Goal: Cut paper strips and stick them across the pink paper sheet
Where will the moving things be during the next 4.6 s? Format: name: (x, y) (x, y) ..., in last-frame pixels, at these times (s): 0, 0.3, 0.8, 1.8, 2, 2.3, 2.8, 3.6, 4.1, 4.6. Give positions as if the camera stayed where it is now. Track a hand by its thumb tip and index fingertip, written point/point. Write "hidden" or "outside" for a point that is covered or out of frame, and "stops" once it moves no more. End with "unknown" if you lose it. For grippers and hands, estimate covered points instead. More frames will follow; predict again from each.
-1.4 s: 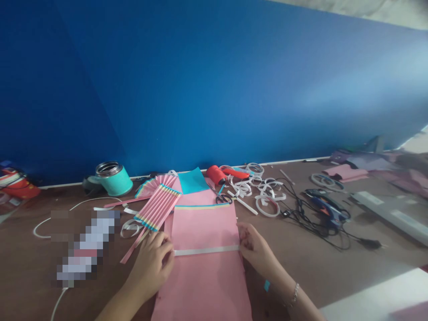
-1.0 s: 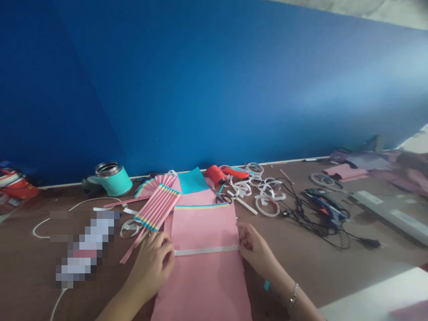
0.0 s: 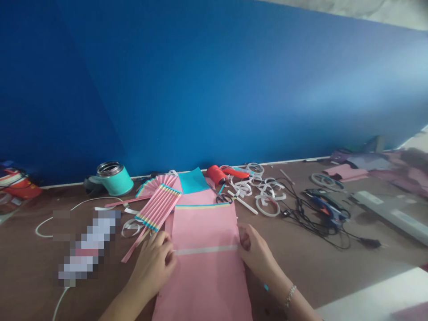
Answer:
small pink paper sheet with blue and yellow trim: (206, 229) (206, 229) (202, 221) (204, 214) stops
white double-sided tape strip: (207, 250) (207, 249) (208, 242) (205, 231) (205, 231) (204, 231) (221, 229) stops
left hand: (168, 252)/(169, 260) (169, 251)/(177, 249) (195, 279)/(203, 248) (181, 249)/(185, 246) (170, 238)/(180, 237) (173, 248)/(186, 243) (172, 250)/(186, 247) stops
right hand: (242, 247)/(236, 228) (244, 237)/(240, 238) (234, 230)/(233, 230) (233, 234)/(226, 225) (233, 228)/(226, 228) (223, 223)/(219, 221) (186, 235)/(186, 241) stops

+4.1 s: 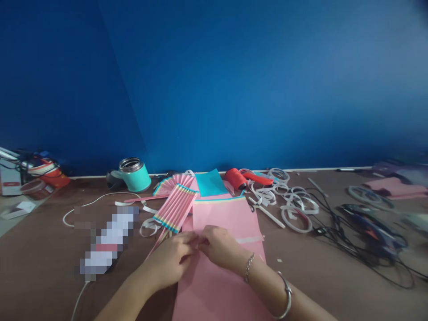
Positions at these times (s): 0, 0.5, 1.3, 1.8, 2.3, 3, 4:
left hand: (188, 257)/(203, 258) (188, 257)/(202, 257) (189, 254)/(204, 246) (192, 249)/(199, 250) (192, 248)/(198, 250) (191, 249)/(197, 249) (189, 255)/(200, 257)

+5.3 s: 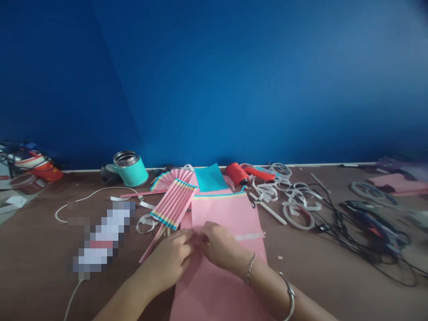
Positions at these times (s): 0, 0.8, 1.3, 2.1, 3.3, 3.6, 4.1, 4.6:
white double-sided tape strip: (241, 237) (241, 237) (274, 201) hidden hidden hidden hidden hidden
blue paper strip: hidden hidden hidden hidden (185, 254) (196, 241) (229, 208) (227, 213)
left hand: (188, 253)/(205, 248) (188, 252)/(202, 252) (189, 250)/(198, 258) (157, 225)/(154, 227) (187, 236)/(187, 240) (204, 243)/(204, 232) (185, 248)/(198, 248) unknown
right hand: (203, 243)/(203, 246) (205, 243)/(204, 245) (292, 190)/(292, 192) (278, 191)/(271, 185) (201, 246)/(189, 225) (220, 230)/(215, 233) (250, 211)/(250, 216) (247, 213)/(247, 218)

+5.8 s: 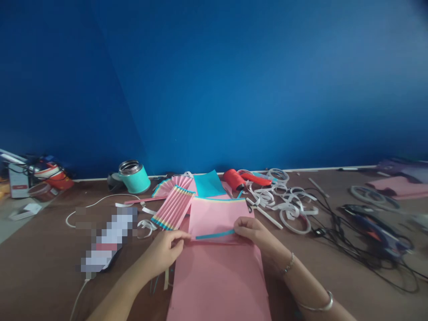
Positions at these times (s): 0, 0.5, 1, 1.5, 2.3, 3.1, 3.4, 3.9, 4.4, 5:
blue paper strip: (216, 235) (217, 239) (221, 224) (213, 237) (213, 247) stops
left hand: (182, 242)/(192, 239) (176, 232)/(182, 231) (184, 242)/(194, 236) (193, 232)/(190, 246) (188, 245)/(187, 254) (186, 247)/(186, 253) stops
right hand: (233, 228)/(236, 233) (232, 231)/(235, 235) (237, 222)/(239, 228) (232, 232)/(235, 236) (237, 245)/(233, 247) (241, 246)/(235, 245) stops

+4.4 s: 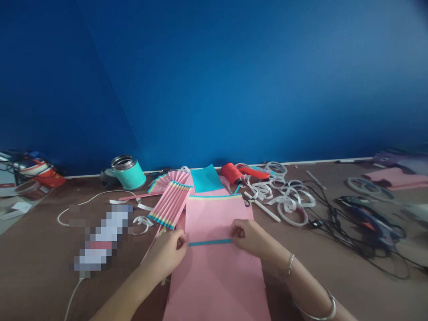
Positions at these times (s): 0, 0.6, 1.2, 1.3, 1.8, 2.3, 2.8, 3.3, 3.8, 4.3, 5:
left hand: (182, 243)/(184, 248) (182, 245)/(183, 250) (182, 245)/(183, 250) (182, 244)/(184, 249) (182, 245)/(184, 249) (182, 245)/(183, 250) (182, 244)/(183, 250) (182, 244)/(183, 250) (183, 244)/(183, 250) (180, 243)/(181, 244) (207, 258)/(219, 242)
right hand: (239, 241)/(232, 239) (239, 241)/(233, 239) (239, 242)/(232, 239) (239, 242)/(232, 239) (239, 242)/(232, 238) (240, 242)/(232, 238) (241, 241)/(231, 233) stops

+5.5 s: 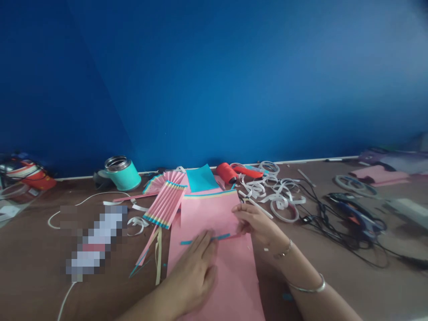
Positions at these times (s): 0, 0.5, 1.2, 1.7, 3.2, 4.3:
small pink paper sheet with blue and yellow trim: (213, 217) (211, 216) (203, 214) (203, 214) (214, 219) (214, 219)
blue paper strip: (206, 239) (203, 238) (190, 235) stops
yellow paper strip: (159, 255) (159, 255) (159, 255) (158, 243) (227, 228) (245, 246)
left hand: (210, 268)/(221, 241) (201, 247)/(209, 235) (166, 254)/(160, 257) (152, 286)/(155, 281) (219, 226)/(214, 230) (219, 244)/(217, 247)
right hand: (237, 210)/(237, 211) (239, 206)/(239, 208) (233, 218)/(231, 218) (235, 219)/(232, 217) (235, 227)/(233, 229) (246, 244)/(246, 252)

